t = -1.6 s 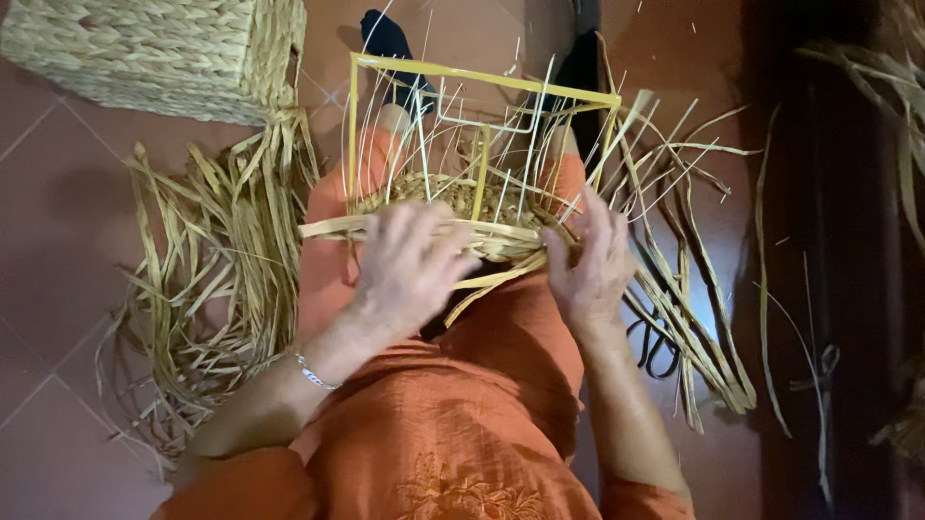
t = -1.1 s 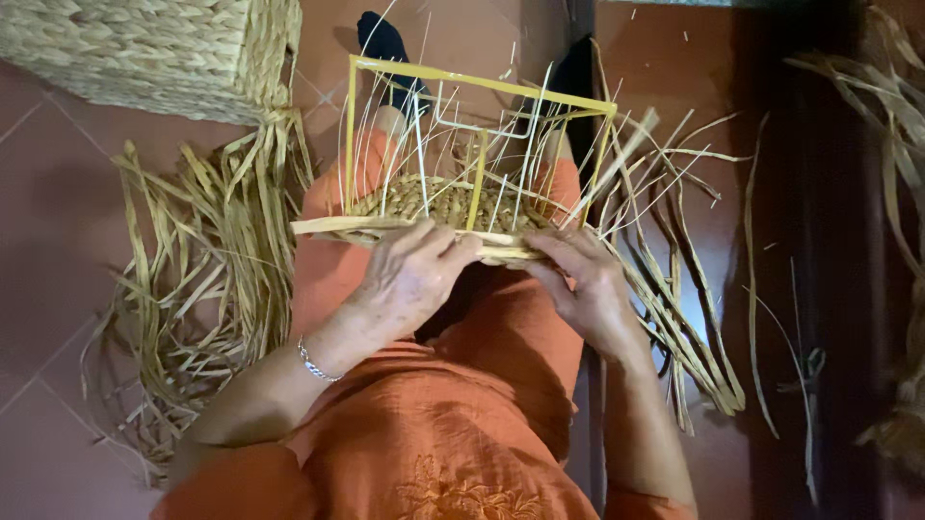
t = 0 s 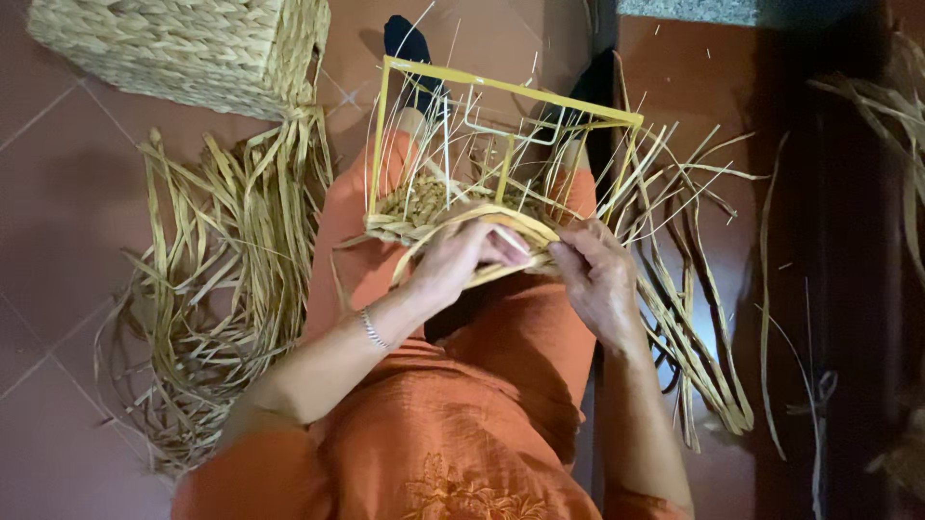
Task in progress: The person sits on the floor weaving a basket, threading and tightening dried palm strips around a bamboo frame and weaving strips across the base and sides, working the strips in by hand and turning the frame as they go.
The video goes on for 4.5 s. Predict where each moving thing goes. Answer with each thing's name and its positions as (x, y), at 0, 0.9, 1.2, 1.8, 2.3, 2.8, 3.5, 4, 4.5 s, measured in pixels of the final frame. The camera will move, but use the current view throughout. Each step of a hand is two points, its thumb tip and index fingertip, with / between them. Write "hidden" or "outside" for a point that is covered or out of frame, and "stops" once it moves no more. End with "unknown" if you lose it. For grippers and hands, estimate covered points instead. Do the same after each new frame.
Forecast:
partly woven basket with yellow frame: (494, 182) (493, 179) (488, 178) (491, 180) (493, 195) (504, 204) (494, 188) stops
dried palm strip: hidden hidden hidden hidden (669, 298) (739, 306) (491, 335) (283, 332) (312, 247)
left hand: (504, 218)/(516, 234) (465, 236)/(460, 235) (451, 250)/(444, 246) (391, 227)/(389, 219) (416, 253)/(420, 241) (502, 309)/(505, 301) (499, 398)/(515, 355) (315, 260)/(312, 245) (258, 221)/(251, 215)
right hand: (556, 246)/(558, 233) (530, 237)/(538, 233) (539, 234)/(547, 232) (533, 238)/(548, 231) (663, 300)/(671, 296) (790, 342)/(779, 342) (442, 420)/(425, 414) (464, 376)/(461, 355) (523, 342)/(524, 336)

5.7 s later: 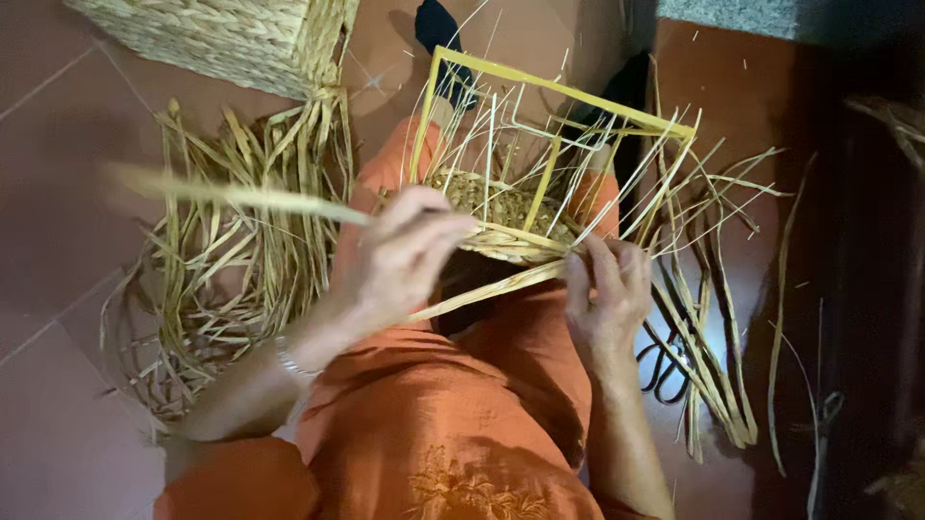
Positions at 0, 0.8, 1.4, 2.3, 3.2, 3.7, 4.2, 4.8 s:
partly woven basket with yellow frame: (538, 182) (539, 179) (534, 179) (536, 177) (535, 174) (532, 171) (533, 165) (526, 163)
dried palm strip: (354, 217) (448, 228) (446, 222) (451, 219) (440, 200) (415, 205) (417, 189) (415, 187)
left hand: (462, 233)/(468, 218) (563, 257)/(562, 250) (474, 279)/(481, 269) (517, 293)/(538, 273) (525, 258)/(535, 244) (475, 226)/(475, 218) (487, 248)/(468, 210) (457, 239)/(473, 218)
right hand: (575, 258)/(585, 243) (577, 260)/(582, 260) (570, 234)/(565, 216) (557, 246)/(559, 226) (553, 226)/(554, 210) (547, 221)/(551, 217) (544, 212)/(562, 195) (514, 247)/(514, 217)

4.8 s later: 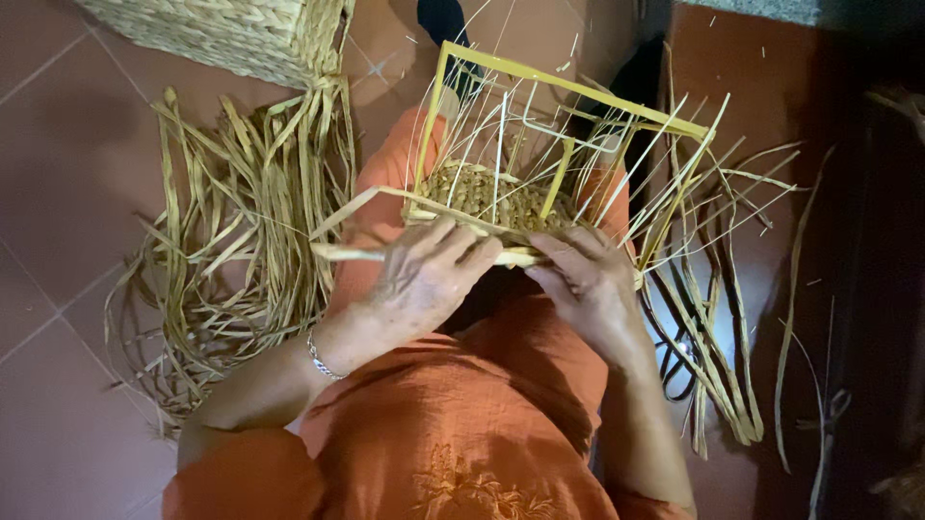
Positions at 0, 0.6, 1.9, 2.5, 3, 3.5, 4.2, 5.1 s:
left hand: (474, 259)/(491, 238) (526, 210)/(532, 214) (475, 206)/(474, 215) (448, 232)/(459, 255) (389, 219)/(389, 206) (430, 274)/(440, 248) (485, 266)/(498, 242) (478, 227)/(489, 238)
right hand: (534, 269)/(534, 239) (561, 225)/(580, 212) (551, 214)/(556, 204) (533, 213)/(542, 201) (545, 247)/(542, 222) (532, 256)/(518, 226) (537, 239)/(538, 222) (524, 228)/(525, 219)

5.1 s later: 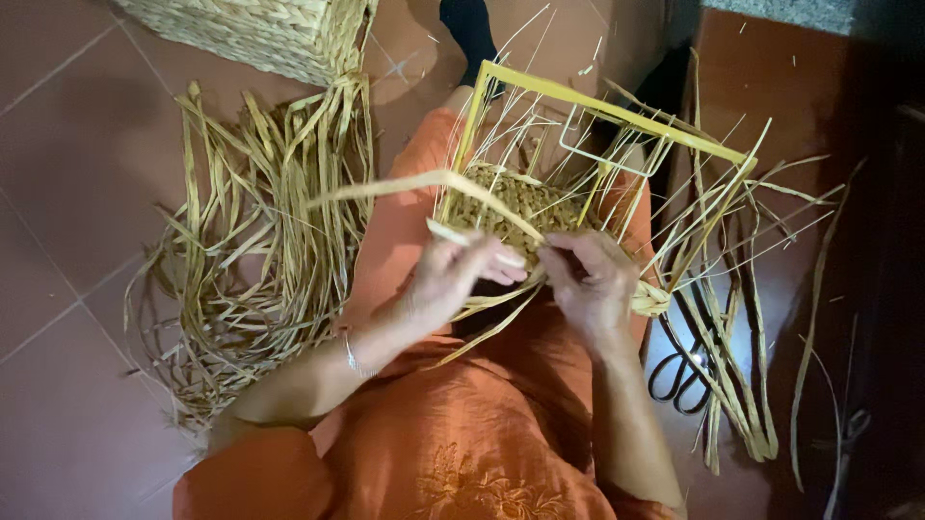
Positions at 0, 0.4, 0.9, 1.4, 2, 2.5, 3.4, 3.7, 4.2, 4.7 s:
partly woven basket with yellow frame: (575, 199) (574, 199) (575, 196) (549, 225) (560, 229) (564, 230) (603, 235) (603, 235) (592, 212) (579, 185)
wide dried palm strip: hidden hidden hidden hidden (723, 362) (742, 372) (520, 330) (439, 296) (370, 203) (417, 213)
left hand: (502, 249)/(513, 258) (492, 242)/(489, 213) (473, 240)/(459, 229) (443, 243)/(414, 238) (454, 245)/(433, 247) (459, 249)/(435, 250) (551, 366)/(569, 342) (305, 307)/(314, 260) (354, 206)/(358, 177) (489, 229)/(488, 225)
right hand: (549, 250)/(550, 241) (531, 254)/(524, 244) (536, 243)/(549, 245) (562, 291)/(577, 272) (692, 369)/(724, 353) (752, 357)/(762, 359) (652, 353)/(655, 338) (663, 346)/(663, 330) (593, 293)/(599, 276) (533, 249)/(540, 243)

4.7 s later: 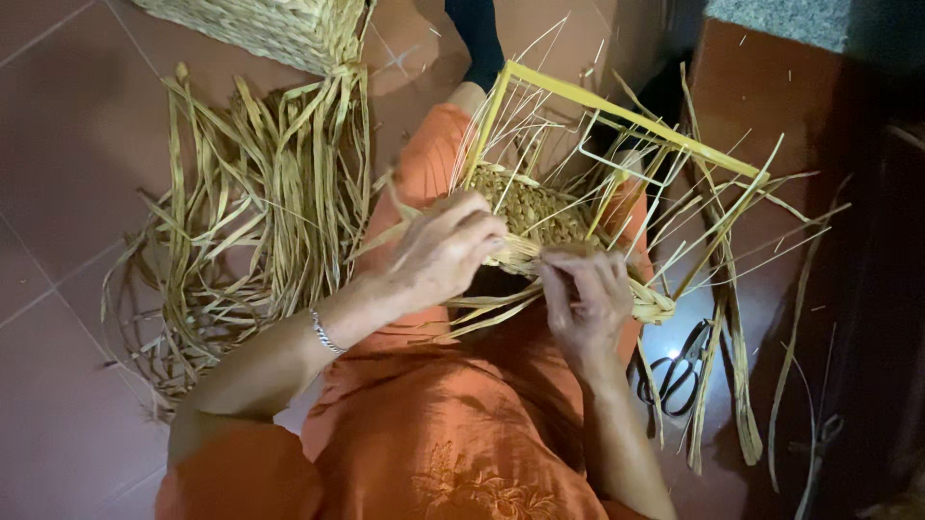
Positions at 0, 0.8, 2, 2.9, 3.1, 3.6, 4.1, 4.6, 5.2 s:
partly woven basket with yellow frame: (590, 205) (585, 205) (585, 201) (589, 196) (585, 197) (580, 194) (579, 191) (577, 184) (562, 183)
wide dried palm strip: (426, 224) (423, 226) (444, 214) (531, 148) (463, 165) (456, 184) (449, 234) (421, 205) hidden
left hand: (497, 242)/(497, 238) (521, 257)/(515, 254) (477, 228)/(488, 206) (503, 213)/(498, 211) (492, 256)/(491, 257) (462, 218)/(475, 190) (449, 240)/(430, 250) (443, 249)/(427, 220) (436, 238)/(435, 211)
right hand: (540, 263)/(548, 258) (549, 250)/(571, 243) (528, 257)/(534, 242) (545, 241)/(548, 230) (533, 237)/(538, 224) (514, 237)/(519, 229) (519, 224)/(526, 227) (514, 217)/(546, 194) (485, 247)/(481, 215)

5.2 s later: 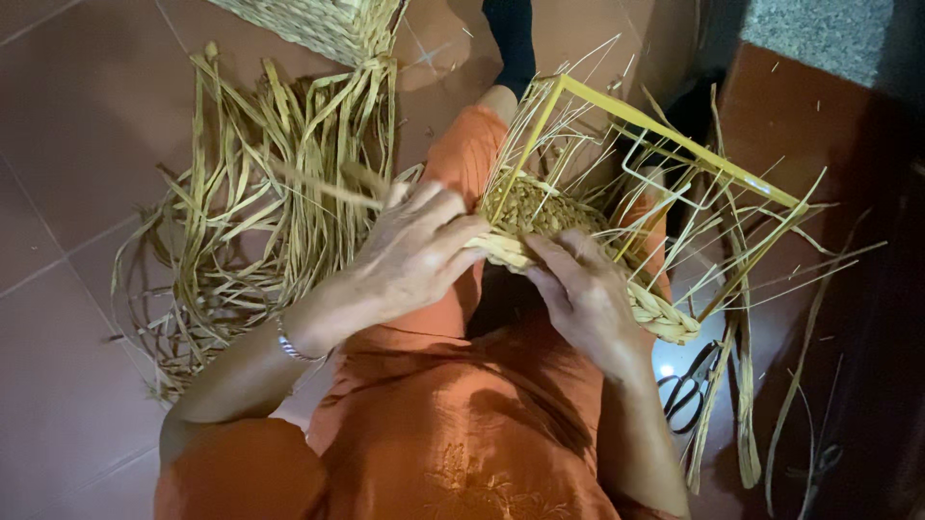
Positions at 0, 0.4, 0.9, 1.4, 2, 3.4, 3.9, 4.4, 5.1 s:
partly woven basket with yellow frame: (619, 217) (619, 217) (620, 211) (622, 211) (623, 212) (628, 239) (614, 206) (606, 201) (608, 198)
left hand: (481, 257)/(482, 230) (499, 253)/(511, 239) (527, 220)/(528, 210) (491, 240)/(493, 252) (490, 238)/(507, 192) (466, 249)/(473, 238) (454, 185)/(444, 176) (470, 195)/(471, 182) (483, 184)/(496, 168)
right hand: (532, 271)/(532, 239) (545, 252)/(556, 241) (553, 248)/(561, 237) (547, 234)/(557, 223) (528, 241)/(533, 230) (509, 275)/(514, 253) (503, 242)/(519, 218) (512, 215)/(541, 190) (483, 221)/(497, 203)

